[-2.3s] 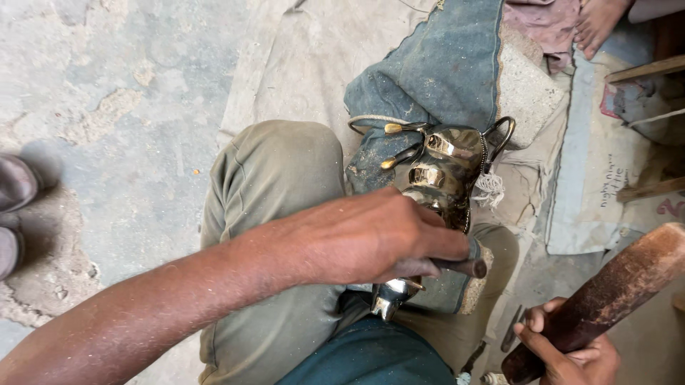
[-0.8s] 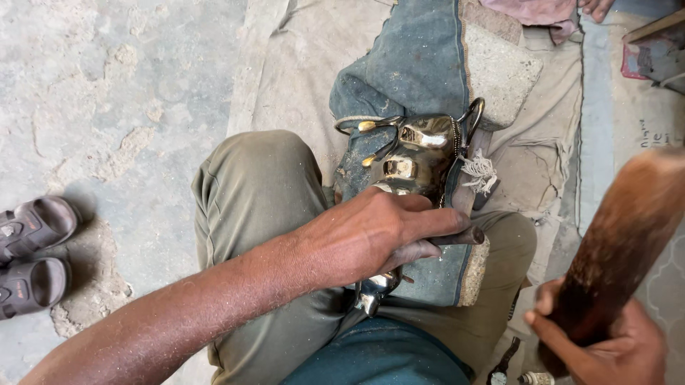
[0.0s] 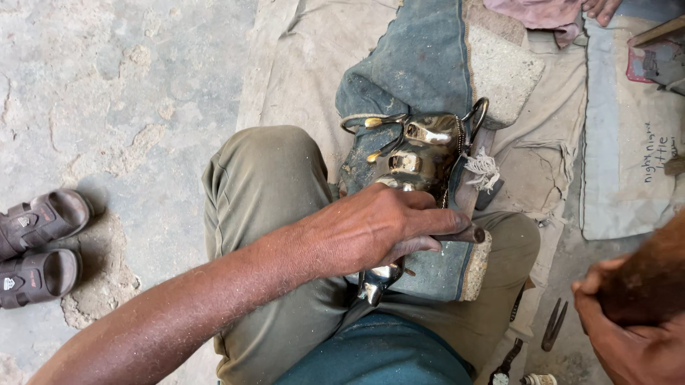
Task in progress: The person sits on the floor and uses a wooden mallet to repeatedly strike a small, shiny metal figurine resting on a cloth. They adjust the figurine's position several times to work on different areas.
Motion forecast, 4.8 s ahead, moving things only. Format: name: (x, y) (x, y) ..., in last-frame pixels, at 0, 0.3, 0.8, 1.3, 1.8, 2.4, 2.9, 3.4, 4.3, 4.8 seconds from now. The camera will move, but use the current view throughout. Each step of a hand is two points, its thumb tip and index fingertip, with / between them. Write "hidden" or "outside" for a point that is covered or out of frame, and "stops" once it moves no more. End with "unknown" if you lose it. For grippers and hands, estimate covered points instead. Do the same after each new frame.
shiny brass bull figurine: (415, 180) (415, 180) (415, 180) (415, 180) (415, 180) (415, 180) (415, 180) (415, 180) (403, 197) (386, 215)
wooden mallet stick: (648, 278) (557, 260) (641, 273) (611, 269) (574, 271) (552, 266) (628, 290) (543, 278) hidden hidden
dark metal chisel punch: (460, 234) (458, 237) (463, 238) (457, 244) (452, 243) (449, 241) (448, 244) (393, 144) (406, 103) (405, 100)
left hand: (440, 255)/(464, 221) (439, 255)/(464, 223) (427, 245)/(473, 226) (410, 244)/(470, 227) (421, 250)/(464, 228) (425, 255)/(458, 227) (421, 258)/(455, 232) (398, 187)/(402, 149) (394, 118)/(383, 111) (400, 118)/(387, 113)
right hand: (587, 302)/(593, 273) (580, 291)/(584, 266) (596, 303)/(604, 272) (578, 302)/(591, 274) (570, 294)/(588, 266) (575, 286)/(587, 267) (562, 289)/(577, 267) (509, 296)/(525, 280) (370, 288)/(378, 272) (347, 292)/(342, 271)

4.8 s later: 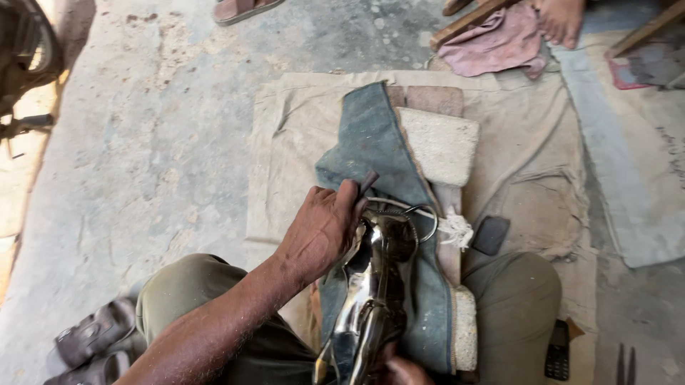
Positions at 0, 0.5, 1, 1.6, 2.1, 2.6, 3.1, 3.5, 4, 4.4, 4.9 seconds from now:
shiny brass bull figurine: (372, 291) (374, 245) (402, 260) (392, 267) (380, 283) (393, 289) stops
wooden mallet stick: hidden hidden hidden hidden hidden hidden hidden (537, 305) (605, 261) (572, 223) (624, 279)
dark metal chisel punch: (366, 183) (326, 188) (338, 194) (335, 212) (332, 229) (305, 282) (342, 238) (381, 226) (426, 232) (432, 240) (432, 238)
left hand: (364, 200)/(353, 197) (327, 203)/(318, 203) (326, 214)/(316, 217) (315, 256)/(335, 232) (344, 259)/(345, 231) (317, 301)/(309, 269) (350, 270)/(344, 235) (385, 259)/(384, 237) (416, 259)/(426, 217) (417, 264)/(435, 224) (416, 262)/(434, 221)
right hand: (373, 366)/(368, 341) (420, 334)/(429, 282) (472, 345)/(477, 295) (460, 358)/(468, 351) (470, 285)/(477, 275) unknown

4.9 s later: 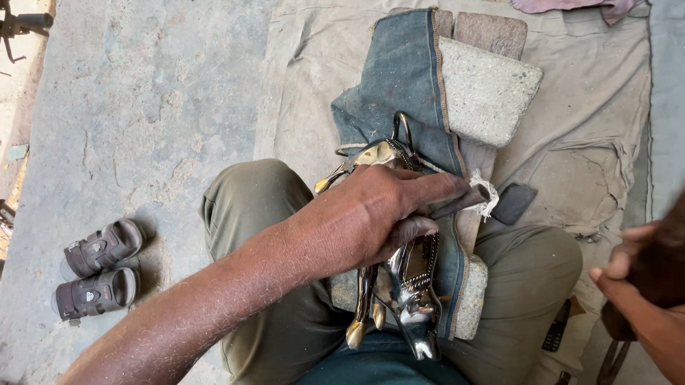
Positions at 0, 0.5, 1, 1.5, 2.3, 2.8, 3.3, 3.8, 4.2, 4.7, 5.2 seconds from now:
wooden mallet stick: (658, 273) (576, 237) (629, 238) (601, 230) (580, 243) (663, 277) (651, 230) (664, 267) (602, 236) (651, 230) (681, 264)
dark metal chisel punch: (458, 203) (464, 211) (467, 212) (467, 206) (467, 220) (459, 218) (456, 211) (456, 219) (452, 227) (454, 223) (451, 221)
left hand: (433, 228)/(465, 183) (441, 231)/(475, 192) (438, 233)/(471, 189) (438, 232)/(475, 188) (440, 241)/(472, 200) (436, 242)/(469, 198) (434, 239)/(464, 197) (431, 243)/(460, 200) (434, 244)/(461, 207) (429, 247)/(450, 204) (430, 249)/(450, 207)
right hand: (596, 275)/(615, 242) (594, 281)/(611, 249) (597, 281)/(614, 247) (600, 293)/(604, 261) (602, 286)/(612, 262) (601, 283)/(620, 261) (608, 283)/(618, 259) (606, 276)/(608, 243) (614, 282)/(630, 251) (607, 283)/(616, 267) (632, 274)/(633, 256)

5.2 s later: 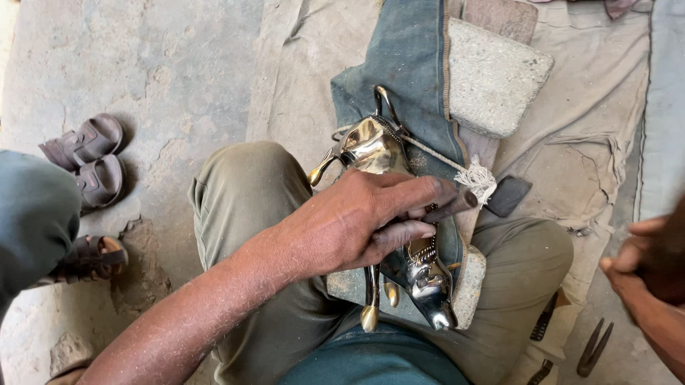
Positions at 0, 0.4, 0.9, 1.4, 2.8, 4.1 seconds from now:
wooden mallet stick: (666, 257) (614, 219) (675, 262) (604, 221) outside outside
dark metal chisel punch: (452, 207) (451, 205) (449, 212) (447, 219) (448, 231) (449, 235)
left hand: (429, 235)/(452, 193) (428, 234)/(444, 197) (425, 238)/(444, 198) (427, 241)/(447, 206) (429, 256)/(445, 219) (432, 258)/(451, 223)
right hand: (618, 266)/(620, 249) (613, 271)/(614, 246) (615, 279)/(615, 255) (627, 261)/(630, 235) (648, 280)/(669, 256) (654, 279)/(661, 253)

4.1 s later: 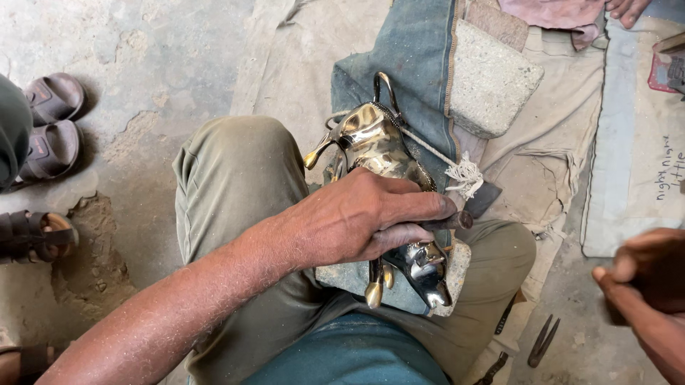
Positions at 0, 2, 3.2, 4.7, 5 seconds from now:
wooden mallet stick: (658, 283) (634, 305) (660, 330) (575, 270) (637, 273)
dark metal chisel punch: (449, 221) (449, 215) (447, 223) (449, 239) (448, 223)
left hand: (432, 243)/(452, 210) (434, 243)/(448, 205) (429, 249)/(449, 214) (430, 256)/(445, 228) (432, 251)/(444, 221)
right hand: (606, 277)/(613, 253) (587, 283)/(592, 257) (596, 300)/(627, 314) (590, 314)/(610, 310) (600, 307)/(616, 301)

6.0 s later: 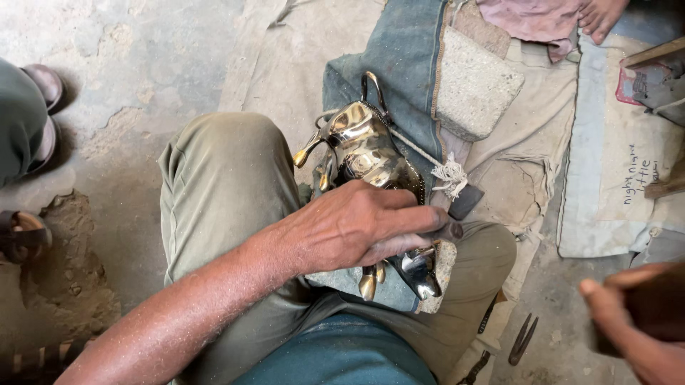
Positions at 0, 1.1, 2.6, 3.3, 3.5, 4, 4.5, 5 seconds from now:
wooden mallet stick: (648, 310) (640, 324) (571, 279) (566, 296) (574, 295) (568, 288) (558, 283) (598, 300)
dark metal chisel punch: (441, 232) (441, 228) (457, 234) (455, 245) (454, 250) (457, 244) (459, 239) (462, 234)
left hand: (424, 251)/(438, 220) (426, 250)/(437, 217) (435, 253)/(477, 222) (426, 257)/(470, 229) (423, 260)/(474, 236) (424, 256)/(478, 229) (426, 253)/(478, 225) (433, 248)/(487, 219)
right hand: (583, 302)/(602, 292) (603, 288)/(632, 297) (493, 323)/(507, 299) (518, 321)/(533, 303) (518, 323)/(533, 301) (527, 312)/(540, 295) (532, 305)/(541, 290) (537, 303)/(545, 294)

